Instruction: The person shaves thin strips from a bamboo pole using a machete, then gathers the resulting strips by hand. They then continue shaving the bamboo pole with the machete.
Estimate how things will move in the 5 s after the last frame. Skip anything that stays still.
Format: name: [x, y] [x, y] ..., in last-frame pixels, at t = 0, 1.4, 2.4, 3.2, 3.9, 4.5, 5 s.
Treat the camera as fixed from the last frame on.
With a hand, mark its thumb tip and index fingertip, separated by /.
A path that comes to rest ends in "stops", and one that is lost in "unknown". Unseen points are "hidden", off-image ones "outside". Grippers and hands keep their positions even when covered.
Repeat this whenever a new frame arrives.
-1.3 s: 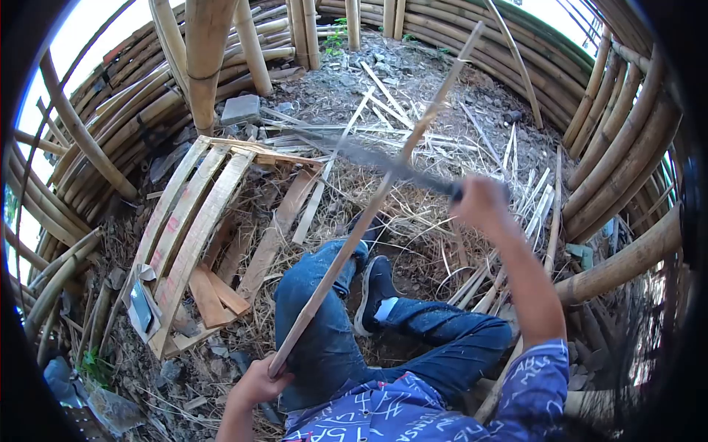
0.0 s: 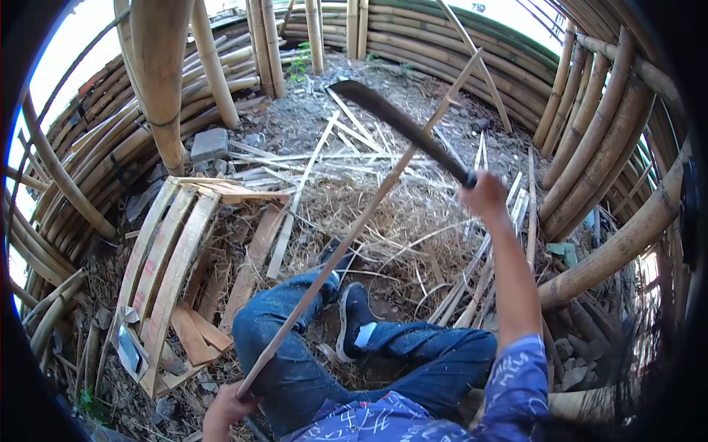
machete with black handle: [412, 130] [418, 255] [304, 270] [320, 220] [322, 246] [412, 197] [343, 222]
long split bamboo stick: [363, 219] [301, 220] [276, 269] [353, 210] [385, 242] [384, 245] [383, 239]
left hand: [261, 400]/[249, 396] [255, 396]/[243, 398] [248, 374]/[244, 378] [292, 326]/[282, 333] [311, 338]/[291, 328] [299, 333]/[279, 328] [295, 333]/[277, 331]
right hand: [465, 186]/[470, 185] [403, 299]/[404, 304] [349, 368]/[362, 366] [369, 280]/[398, 274] [379, 301]/[398, 288] [421, 254]/[441, 266] [384, 276]/[408, 278]

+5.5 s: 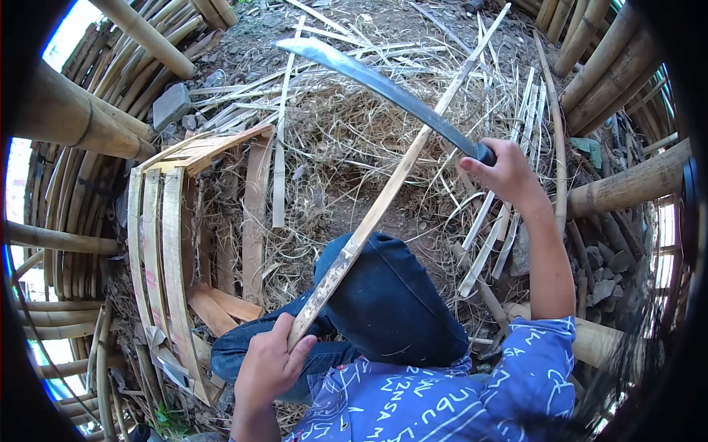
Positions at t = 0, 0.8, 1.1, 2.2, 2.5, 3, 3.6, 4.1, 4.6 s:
machete with black handle: [393, 93] [321, 174] [306, 204] [317, 182] [331, 187] [455, 86] [410, 112] [454, 97] [401, 154]
long split bamboo stick: [400, 172] [395, 172] [388, 180] [411, 157] [417, 158] [427, 155] [462, 172] [473, 168] [481, 168]
right hand: [458, 162]/[484, 170] [415, 217]/[441, 214] [398, 242]/[435, 228] [418, 220]/[451, 211] [433, 218]/[465, 194] [492, 166]/[508, 178] [488, 175]/[509, 186] [508, 180]/[516, 192] [498, 206]/[517, 200]

